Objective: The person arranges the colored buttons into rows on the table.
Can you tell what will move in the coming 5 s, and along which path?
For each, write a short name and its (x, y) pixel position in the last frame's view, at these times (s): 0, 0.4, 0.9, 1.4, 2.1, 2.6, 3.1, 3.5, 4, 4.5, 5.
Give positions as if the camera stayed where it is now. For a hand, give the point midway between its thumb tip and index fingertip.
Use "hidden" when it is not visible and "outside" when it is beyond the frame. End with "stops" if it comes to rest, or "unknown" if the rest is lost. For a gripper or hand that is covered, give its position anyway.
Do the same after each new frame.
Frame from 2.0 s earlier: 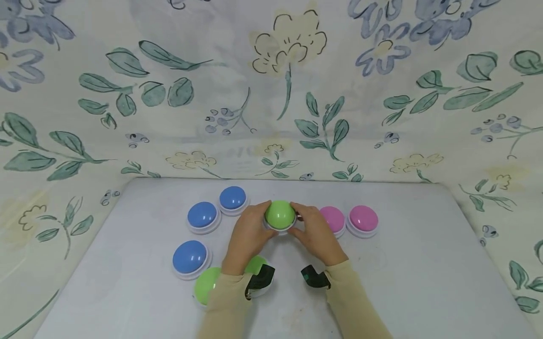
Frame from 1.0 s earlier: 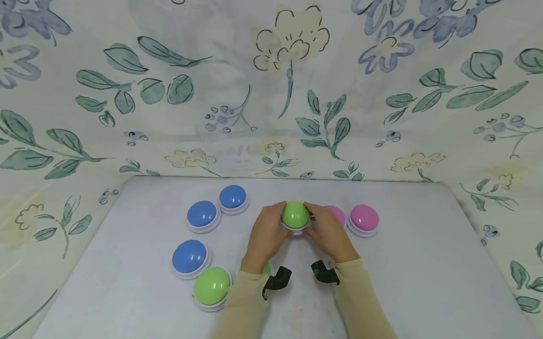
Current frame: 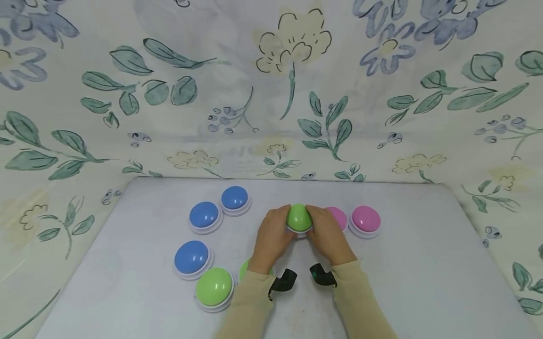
left hand: (279, 219) (280, 219) (279, 220) (277, 219) (272, 213) (262, 208) (250, 205) (235, 202) (222, 195) (215, 189) (217, 192)
right hand: (293, 217) (293, 218) (293, 218) (293, 218) (289, 219) (284, 217) (277, 216) (266, 213) (257, 203) (247, 196) (238, 195)

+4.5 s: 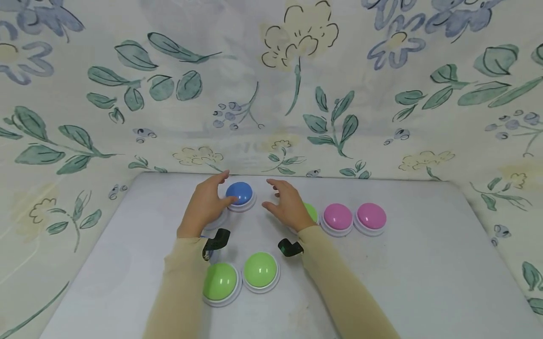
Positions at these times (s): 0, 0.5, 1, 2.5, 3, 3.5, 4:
blue button with white base: (239, 195) (239, 195) (239, 195) (242, 195) (243, 196) (248, 199) (254, 203)
left hand: (220, 185) (221, 188) (221, 194) (223, 196) (224, 196) (229, 200) (234, 204)
right hand: (252, 192) (243, 191) (236, 192) (236, 194) (238, 195) (243, 198) (249, 202)

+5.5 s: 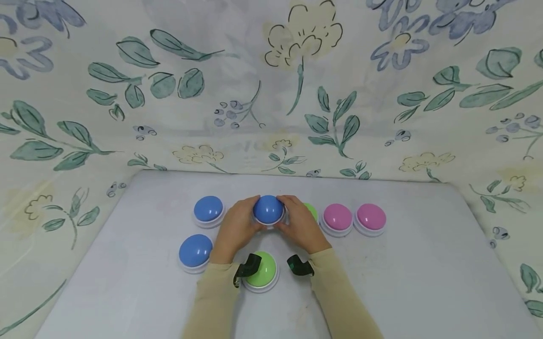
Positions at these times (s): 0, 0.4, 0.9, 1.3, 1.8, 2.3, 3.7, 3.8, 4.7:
left hand: (249, 211) (248, 213) (250, 215) (250, 215) (250, 215) (251, 215) (225, 201) (221, 201) (192, 199)
right hand: (263, 211) (263, 212) (264, 214) (263, 215) (263, 215) (262, 215) (253, 213) (250, 215) (232, 206)

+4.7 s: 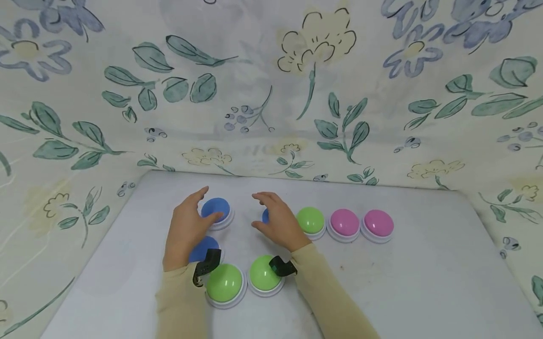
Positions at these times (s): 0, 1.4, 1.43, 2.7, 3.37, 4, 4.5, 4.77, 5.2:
blue button with white base: (216, 212) (216, 212) (216, 212) (217, 211) (218, 209) (223, 209) (227, 210) (229, 211) (233, 212)
left hand: (201, 200) (187, 206) (187, 206) (199, 211) (200, 209) unknown
right hand: (240, 209) (213, 204) stops

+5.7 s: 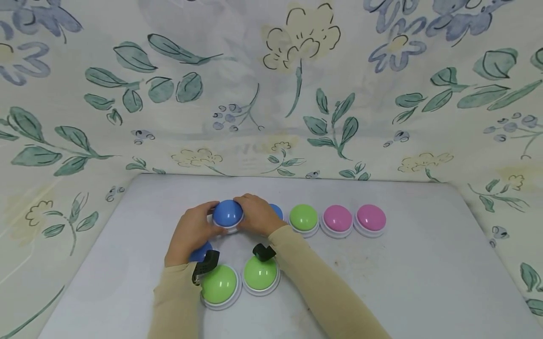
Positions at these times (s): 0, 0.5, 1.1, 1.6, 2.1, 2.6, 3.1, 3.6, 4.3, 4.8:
left hand: (209, 215) (213, 217) (216, 219) (216, 219) (212, 215) (209, 212) (211, 220) (228, 241) (239, 268) (242, 269)
right hand: (223, 211) (226, 213) (230, 214) (230, 213) (230, 212) (244, 211) (259, 225) (262, 244) (256, 264) (255, 268)

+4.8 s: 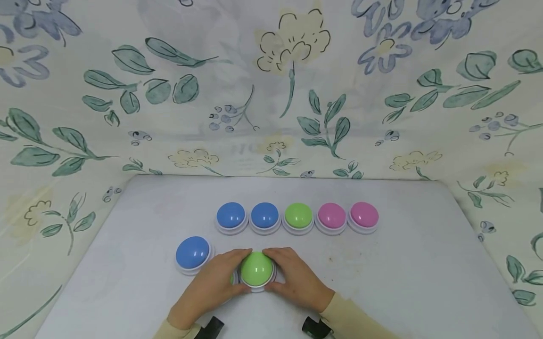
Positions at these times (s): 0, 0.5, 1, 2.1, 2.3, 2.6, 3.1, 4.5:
green button with white base: (256, 270) (273, 264) (299, 260) (352, 254) (359, 253) (366, 252) (373, 249) (373, 249)
left hand: (238, 266) (254, 261) (279, 256) (330, 250) (336, 247) (342, 247) (349, 245) (329, 239)
right hand: (251, 265) (265, 261) (291, 258) (341, 254) (347, 253) (353, 251) (359, 249) (353, 244)

